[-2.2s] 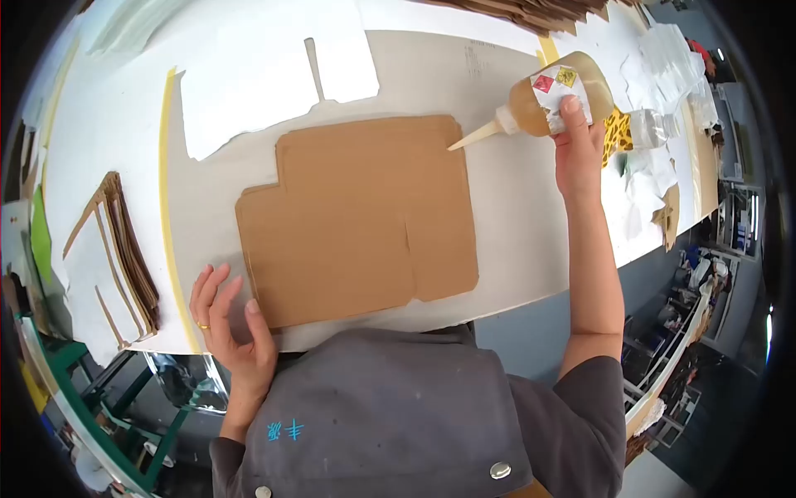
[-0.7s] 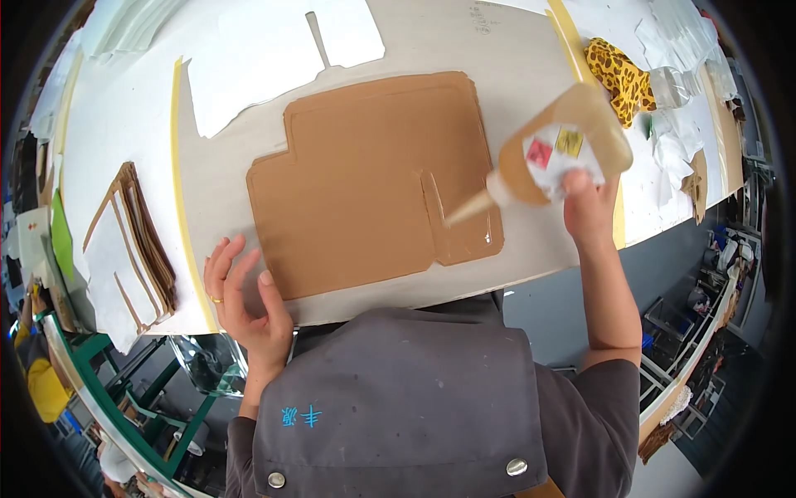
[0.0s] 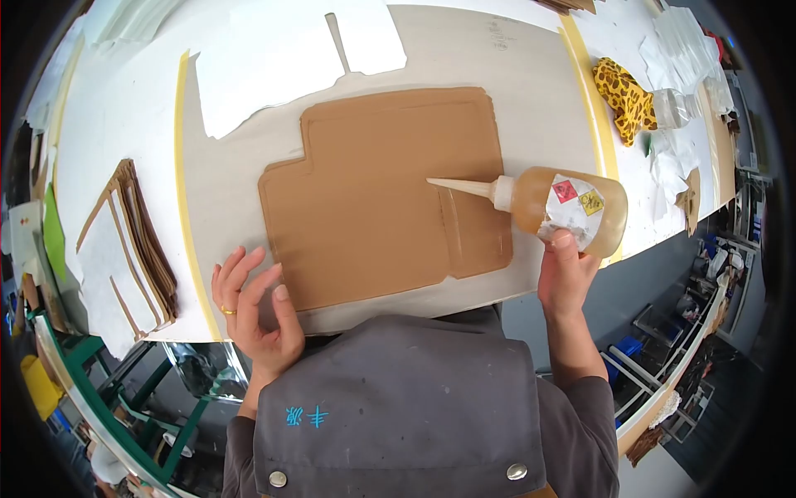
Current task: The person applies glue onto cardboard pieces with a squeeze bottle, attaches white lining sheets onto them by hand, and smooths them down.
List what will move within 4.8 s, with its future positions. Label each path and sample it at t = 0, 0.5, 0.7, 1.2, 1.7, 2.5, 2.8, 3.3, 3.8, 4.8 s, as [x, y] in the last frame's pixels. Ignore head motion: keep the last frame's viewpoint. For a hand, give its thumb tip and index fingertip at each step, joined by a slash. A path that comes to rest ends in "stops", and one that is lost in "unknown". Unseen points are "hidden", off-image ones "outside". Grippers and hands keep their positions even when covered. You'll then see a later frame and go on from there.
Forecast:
glue squeeze bottle: [562, 209] [575, 264] [539, 303] [558, 189] [614, 187] [641, 168] stops
white lining sheet: [296, 52] [296, 52] [296, 52] [296, 52] [296, 52] [297, 45] outside [314, 36] [290, 45] outside
right hand: [554, 232]/[577, 187] [563, 296]/[584, 240] [515, 353]/[549, 263] [607, 234]/[546, 175] [593, 158]/[609, 123] [255, 51]/[274, 49] outside [414, 52]/[395, 49] [391, 33]/[379, 28] outside

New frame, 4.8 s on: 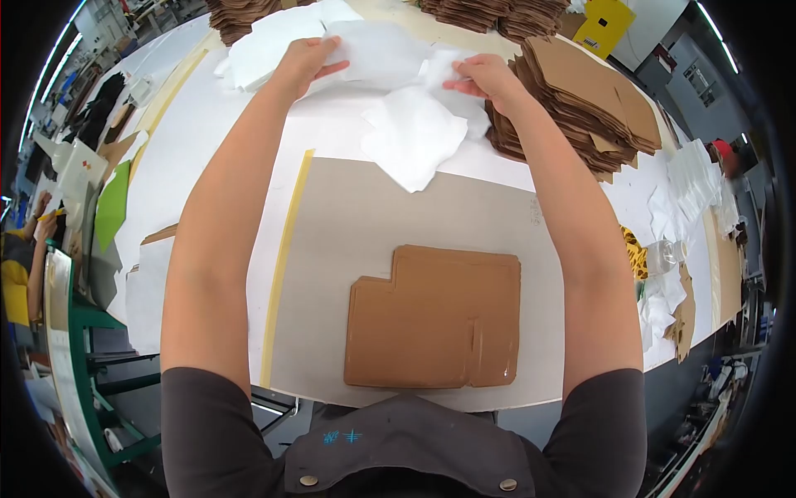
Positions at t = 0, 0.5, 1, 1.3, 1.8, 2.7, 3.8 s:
white lining sheet: [383, 56] [365, 82] [340, 61] [329, 40] [385, 25] [398, 186] [395, 177]
thin pile of white lining sheets: [417, 137] [417, 137] [412, 148] [402, 168] stops
left hand: [341, 41]/[341, 53] [320, 48]/[327, 59] [276, 25]/[289, 35] outside outside [338, 211]/[349, 202] [341, 203]/[315, 191]
right hand: [450, 68]/[455, 71] [442, 138]/[448, 135] [423, 131]/[452, 97] [428, 165]/[460, 137] [428, 109]/[431, 91] [495, 226]/[479, 192] [446, 208]/[466, 186]

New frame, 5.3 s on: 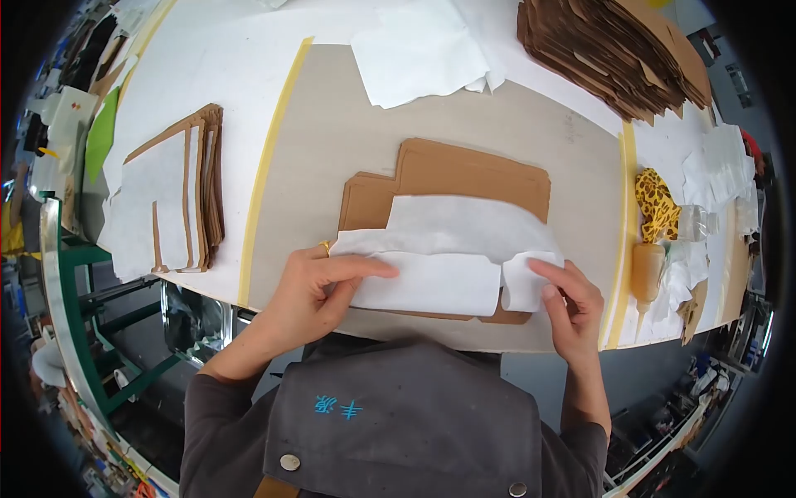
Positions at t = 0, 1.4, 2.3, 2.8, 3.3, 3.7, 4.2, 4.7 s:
white lining sheet: [448, 249] [449, 188] [446, 192] [442, 192] [476, 193] [482, 186] [472, 196] [471, 196]
left hand: [354, 278]/[390, 264] [372, 211]/[391, 190] [362, 214]/[377, 191] [356, 215]/[370, 191] [428, 232]/[447, 182] [495, 225]/[521, 193] [475, 236]/[476, 178] [486, 233]/[501, 181]
right hand: [543, 291]/[529, 268] [528, 242]/[525, 200] [527, 239]/[524, 198] [528, 244]/[524, 200] [528, 241]/[527, 200] [529, 244]/[530, 206] [531, 247]/[535, 207] [524, 245]/[530, 204]

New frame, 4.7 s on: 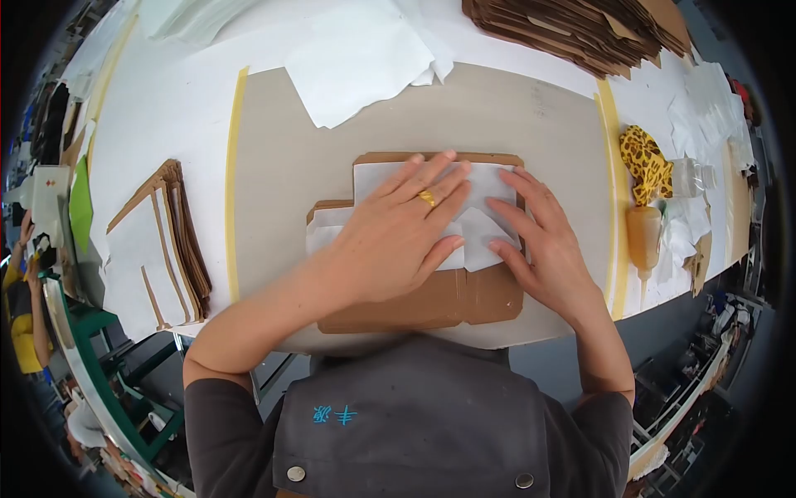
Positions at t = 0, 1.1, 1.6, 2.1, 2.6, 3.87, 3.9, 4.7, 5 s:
white lining sheet: [429, 212] [442, 224] [449, 239] [449, 235] [444, 236] [412, 247] stops
left hand: [454, 243]/[463, 184] [458, 215]/[483, 199] [473, 225]/[496, 203] [471, 221]/[496, 203] [476, 230]/[498, 197] [441, 283]/[438, 200] [433, 288]/[427, 207] [366, 373]/[386, 318] [423, 355]/[449, 300]
right hand: [501, 242]/[500, 199] [499, 278]/[491, 243] [511, 316]/[495, 308] [554, 270]/[543, 257] [506, 314]/[498, 309] [497, 243]/[533, 156] [496, 246]/[533, 159] [451, 372]/[431, 321] [430, 256]/[427, 183]

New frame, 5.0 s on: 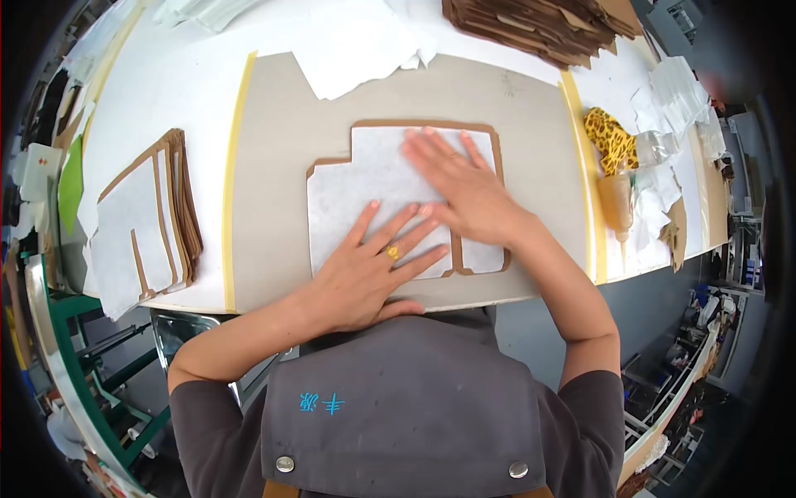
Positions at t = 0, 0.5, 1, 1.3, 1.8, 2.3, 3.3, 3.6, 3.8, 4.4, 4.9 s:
brown cardboard piece: [408, 202] [408, 202] [404, 205] [380, 180] [149, 222] [137, 228] stops
white lining sheet: [404, 202] [404, 202] [400, 207] [389, 239] [148, 224] [132, 233] stops
left hand: [419, 309]/[441, 246] [353, 285]/[301, 221] [359, 240]/[315, 180] [341, 228]/[297, 171] [90, 272]/[98, 266] [193, 211]/[184, 198] [358, 187]/[359, 174] [356, 183]/[362, 176] [353, 184]/[359, 174] [384, 198]/[383, 198] [468, 213]/[481, 207]
right hand: [420, 209]/[415, 145] [416, 137]/[412, 126] [416, 128]/[417, 126] [460, 151]/[472, 138] [167, 163]/[181, 160] [249, 149]/[241, 138] [373, 155]/[365, 122] [371, 168]/[368, 129] [372, 170]/[366, 134] [419, 181]/[403, 151] [498, 210]/[472, 175]

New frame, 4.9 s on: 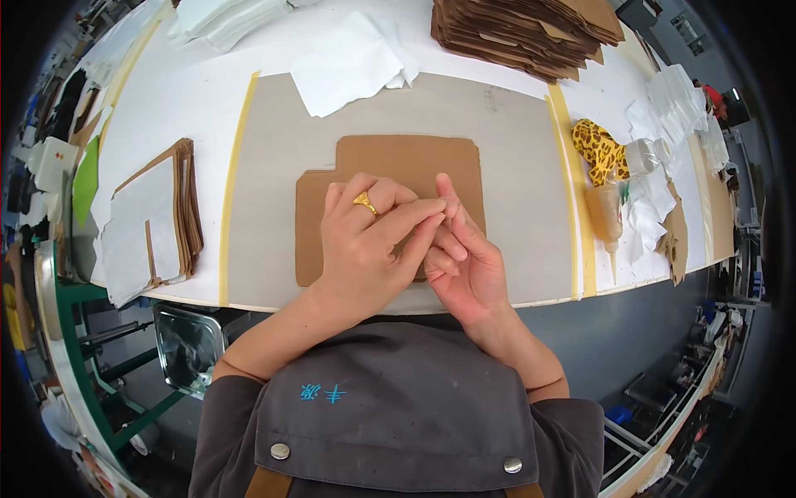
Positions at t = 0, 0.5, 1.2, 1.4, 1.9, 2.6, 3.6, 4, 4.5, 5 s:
glue squeeze bottle: [604, 213] [604, 213] [600, 207] [609, 213] [622, 220] [562, 226] [485, 195] [470, 166] [444, 182] [439, 206]
left hand: [427, 213]/[437, 206] [422, 219]/[426, 217] [139, 285]/[144, 299] [140, 312]/[116, 295] [376, 308]/[495, 410] [255, 153]/[355, 195] [224, 155]/[279, 156] [222, 154]/[273, 150] [215, 153]/[270, 151] [205, 149]/[264, 142]
right hand: [459, 211]/[439, 180] [450, 219]/[457, 175] [588, 203]/[608, 181] [612, 219]/[621, 217] [616, 230]/[613, 197] [551, 220]/[562, 209] [459, 186]/[481, 174] [442, 162]/[461, 146] [412, 179]/[435, 158] [397, 210]/[419, 178]

